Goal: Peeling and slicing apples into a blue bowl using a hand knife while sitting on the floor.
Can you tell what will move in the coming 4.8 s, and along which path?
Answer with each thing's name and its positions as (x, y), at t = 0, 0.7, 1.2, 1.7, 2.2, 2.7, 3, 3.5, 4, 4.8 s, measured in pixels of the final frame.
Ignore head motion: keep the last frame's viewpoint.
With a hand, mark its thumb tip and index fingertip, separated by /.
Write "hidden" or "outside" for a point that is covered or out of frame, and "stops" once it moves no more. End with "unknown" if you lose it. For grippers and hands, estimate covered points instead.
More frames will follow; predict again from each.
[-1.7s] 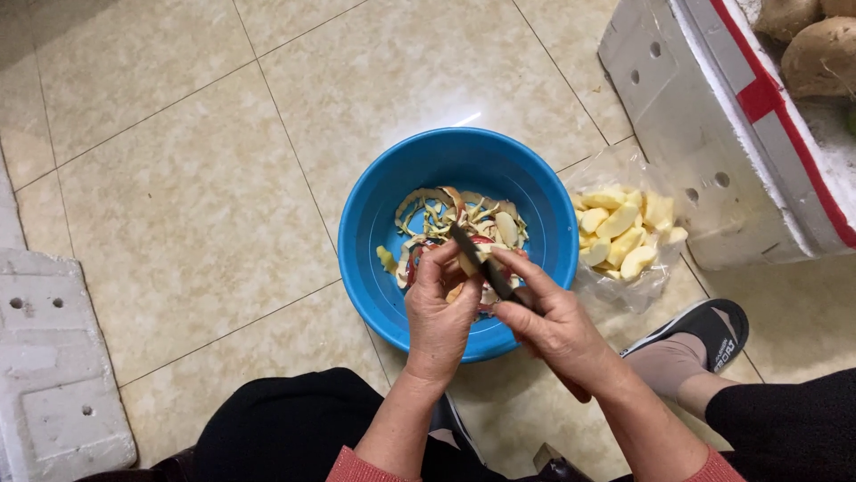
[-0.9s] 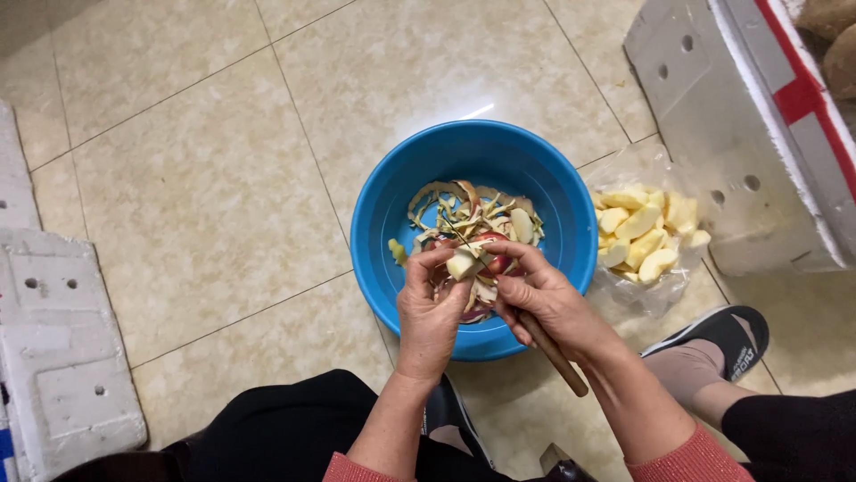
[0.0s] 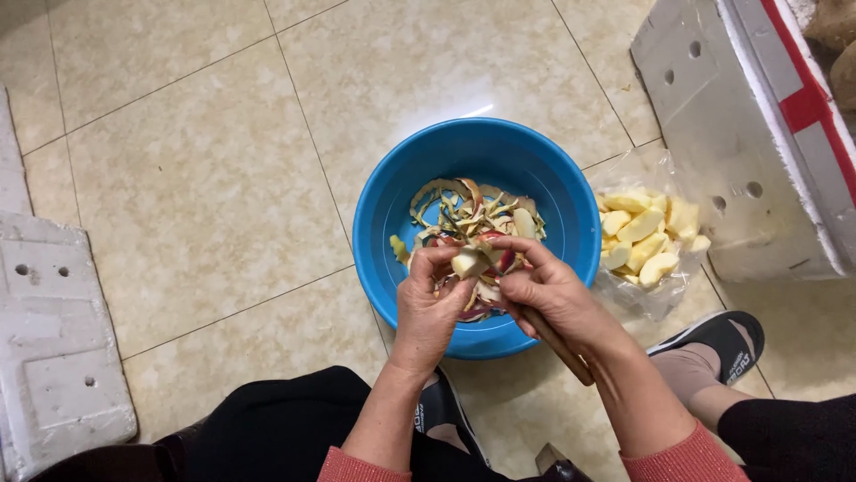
knife with dark blade and wooden handle: (523, 305) (544, 296) (544, 280) (659, 244) (669, 242) (689, 233) (657, 268) (531, 320) (513, 330) (510, 318)
peeled apple wedge: (471, 262) (472, 270) (498, 268) hidden hidden hidden hidden hidden hidden hidden
peeled apple wedge: (524, 222) (524, 222) (524, 222) (524, 222) (524, 222) (528, 210) (530, 203) (503, 264) (468, 296) (459, 306)
left hand: (475, 278)/(455, 252) (467, 287)/(453, 262) (498, 290)/(478, 259) (494, 273)/(475, 231) (497, 235)/(503, 229) (501, 247)/(509, 230) (512, 228)/(498, 206) (476, 245)/(475, 228) (465, 262)/(464, 245) (454, 252)/(470, 253)
right hand: (504, 277)/(495, 237) (514, 256)/(513, 244) (517, 266)/(538, 208) (639, 257)/(669, 191) (647, 236)/(689, 194) (664, 224)/(705, 185) (636, 234)/(662, 185) (504, 338)/(498, 258) (489, 353)/(484, 281) (487, 333)/(480, 273)

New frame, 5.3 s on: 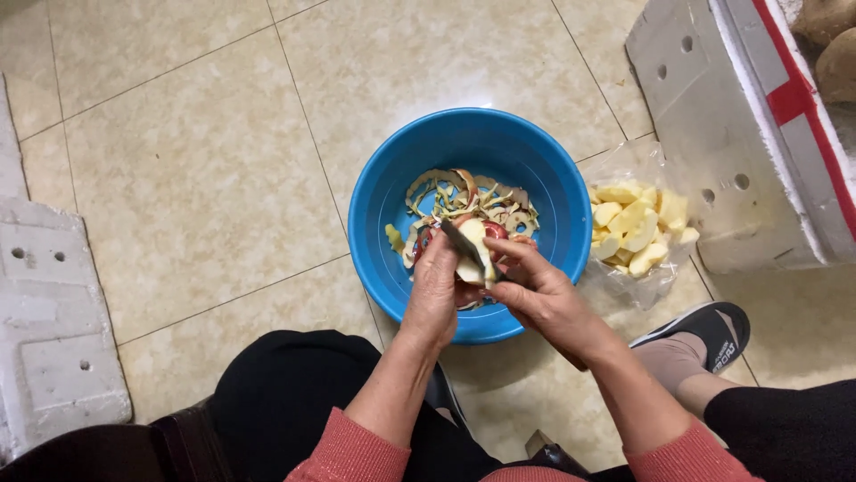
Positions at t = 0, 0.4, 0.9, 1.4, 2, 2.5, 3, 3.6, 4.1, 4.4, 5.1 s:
knife with dark blade and wooden handle: (510, 289) (516, 278) (515, 278) (511, 284) (548, 276) (699, 233) (664, 218) (678, 239) (602, 240) (568, 259) (538, 249)
peeled apple wedge: (472, 252) (486, 240) (481, 240) (479, 239) (486, 244) hidden hidden hidden hidden hidden hidden
whole red apple: (492, 237) (492, 237) (492, 237) (492, 237) (492, 237) (492, 237) (492, 237) (492, 237) (473, 247) (492, 234) (478, 244)
left hand: (456, 232)/(474, 219) (478, 259)/(472, 217) (475, 255)/(471, 219) (481, 259)/(465, 232) (485, 262)/(462, 232) (515, 277)/(478, 225) (492, 272)/(469, 231) (460, 256)/(454, 236) (492, 269)/(465, 245) (509, 256)/(480, 223) (439, 220)/(469, 231)
right hand: (493, 290)/(487, 235) (490, 289)/(499, 222) (499, 280)/(498, 230) (498, 275)/(498, 225) (523, 242)/(535, 203) (660, 247)/(717, 177) (643, 230)/(676, 173) (653, 227)/(693, 188) (589, 240)/(622, 177) (546, 242)/(567, 215) (520, 252)/(543, 195)

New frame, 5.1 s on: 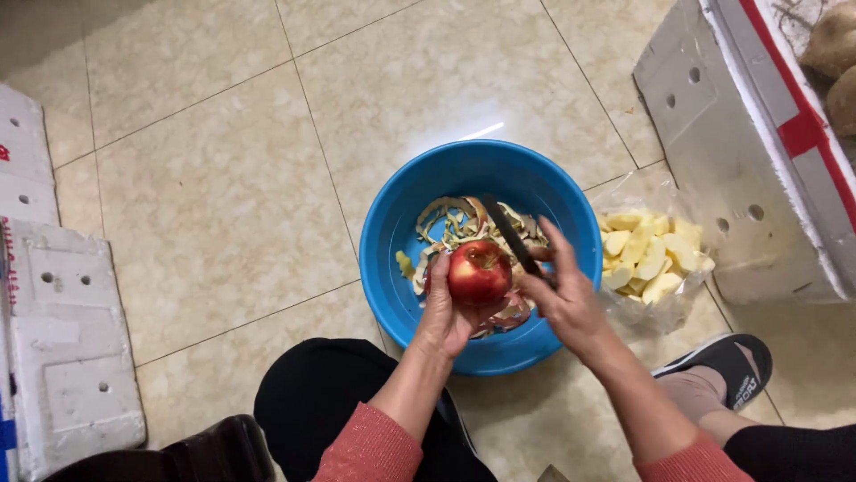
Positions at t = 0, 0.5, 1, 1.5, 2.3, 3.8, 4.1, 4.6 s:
knife with dark blade and wooden handle: (538, 274) (512, 310) (499, 304) (503, 288) (513, 290) (500, 311) (505, 302) (503, 291)
whole red apple: (479, 273) (453, 258) (448, 242) (457, 234) (495, 232) (436, 230) (441, 245) (444, 251)
left hand: (441, 245)/(470, 254) (442, 243)/(465, 250) (438, 246)/(451, 242) (458, 265)/(439, 245) (480, 287)/(463, 240) (417, 259)/(428, 237) (411, 256)/(440, 246) (412, 253)/(453, 251)
right hand: (521, 278)/(543, 222) (490, 327)/(503, 259) (468, 315)/(489, 252) (481, 284)/(489, 247) (494, 294)/(508, 235) (493, 320)/(488, 262) (489, 319)/(491, 255) (484, 311)/(483, 255)

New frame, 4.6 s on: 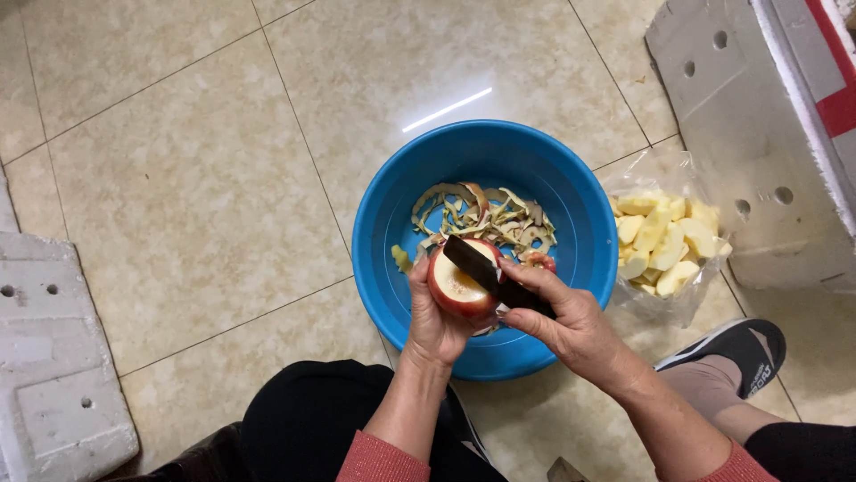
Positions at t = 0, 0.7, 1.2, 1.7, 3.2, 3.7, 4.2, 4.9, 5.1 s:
knife with dark blade and wooden handle: (523, 297) (531, 307) (532, 288) (540, 297) (541, 300) (542, 317) (536, 321) (534, 303) (529, 312)
whole red apple: (465, 277) (468, 291) (479, 259) (486, 274) (493, 289) (487, 293) (480, 296) (484, 297) (485, 290)
left hand: (416, 252)/(461, 245) (424, 241)/(471, 252) (442, 253)/(460, 236) (449, 261)/(466, 244) (453, 264)/(484, 248) (436, 262)/(478, 253) (415, 265)/(475, 252) (406, 256)/(480, 247) (429, 255)/(473, 247)
right hand: (503, 320)/(498, 256) (525, 330)/(500, 266) (512, 314)/(506, 251) (529, 314)/(520, 244) (523, 321)/(516, 268) (529, 343)/(515, 274) (522, 348)/(510, 280) (528, 320)/(514, 271) (513, 329)/(513, 256)

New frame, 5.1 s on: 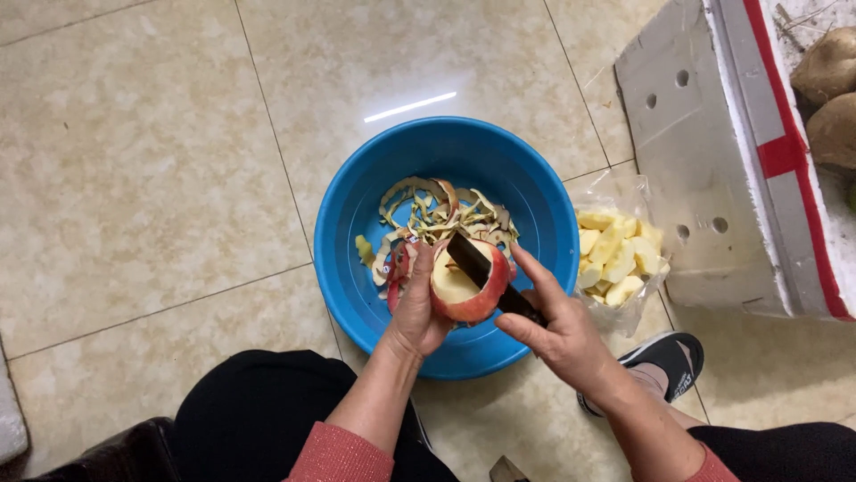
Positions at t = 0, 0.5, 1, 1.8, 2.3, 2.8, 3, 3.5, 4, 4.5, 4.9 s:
knife with dark blade and wooden handle: (516, 303) (514, 315) (501, 311) (503, 302) (510, 294) (503, 306) (507, 298) (509, 307) (507, 308) (502, 300) (505, 302)
whole red apple: (468, 280) (454, 295) (457, 273) (448, 285) (462, 270) (453, 277) (455, 279) (453, 292) (452, 293) (458, 272) (453, 275)
long red apple peel strip: hidden hidden (449, 319) (452, 332) (438, 318) (429, 325) (426, 329) (418, 346) (409, 336) (426, 329) (428, 326)
left hand: (417, 239)/(459, 237) (405, 228)/(481, 255) (400, 240)/(456, 229) (395, 230)/(457, 242) (431, 249)/(458, 222) (405, 225)/(451, 237) (416, 226)/(461, 234) (401, 232)/(473, 254) (404, 242)/(459, 230) (423, 234)/(463, 227) (399, 228)/(460, 238)
right hand: (499, 318)/(505, 247) (506, 339)/(490, 273) (482, 327)/(490, 257) (495, 320)/(488, 264) (497, 313)/(494, 257) (496, 322)/(488, 265) (498, 317)/(490, 268) (503, 310)/(490, 266) (503, 313)/(491, 265) (482, 315)/(487, 258) (495, 320)/(489, 260)

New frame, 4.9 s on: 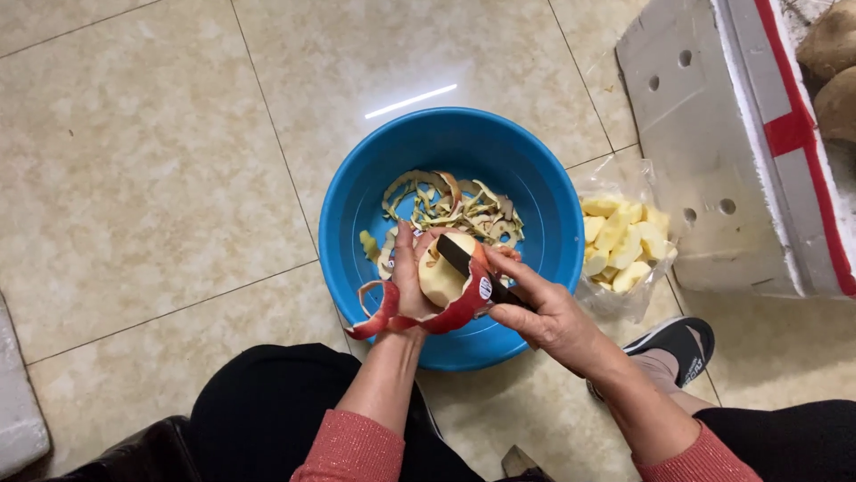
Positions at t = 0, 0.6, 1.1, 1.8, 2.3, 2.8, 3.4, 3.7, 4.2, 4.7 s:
knife with dark blade and wooden handle: (504, 296) (511, 297) (515, 286) (518, 295) (505, 297) (512, 292) (553, 240) (551, 246) (531, 315) (522, 296)
whole red apple: (452, 270) (454, 280) (464, 270) (461, 280) (458, 268) (454, 280) (484, 286) (514, 326) (482, 275) (475, 273)
long red apple peel strip: (428, 323) (442, 324) (443, 336) (455, 340) (441, 358) (444, 364) (466, 275) (462, 231) stops
left hand: (395, 225)/(458, 233) (397, 226)/(468, 235) (419, 216)/(475, 230) (410, 225)/(472, 240) (411, 219)/(467, 234) (408, 224)/(469, 240) (469, 227)/(484, 223) (505, 255)/(517, 277) (430, 215)/(475, 236) (415, 223)/(460, 238)
right hand: (495, 315)/(487, 254) (506, 294)/(495, 254) (494, 302)/(490, 252) (507, 293)/(494, 248) (485, 314)/(491, 250) (503, 303)/(495, 255) (539, 210)/(533, 178) (531, 251)/(539, 217) (517, 337)/(516, 263) (499, 322)/(499, 259)

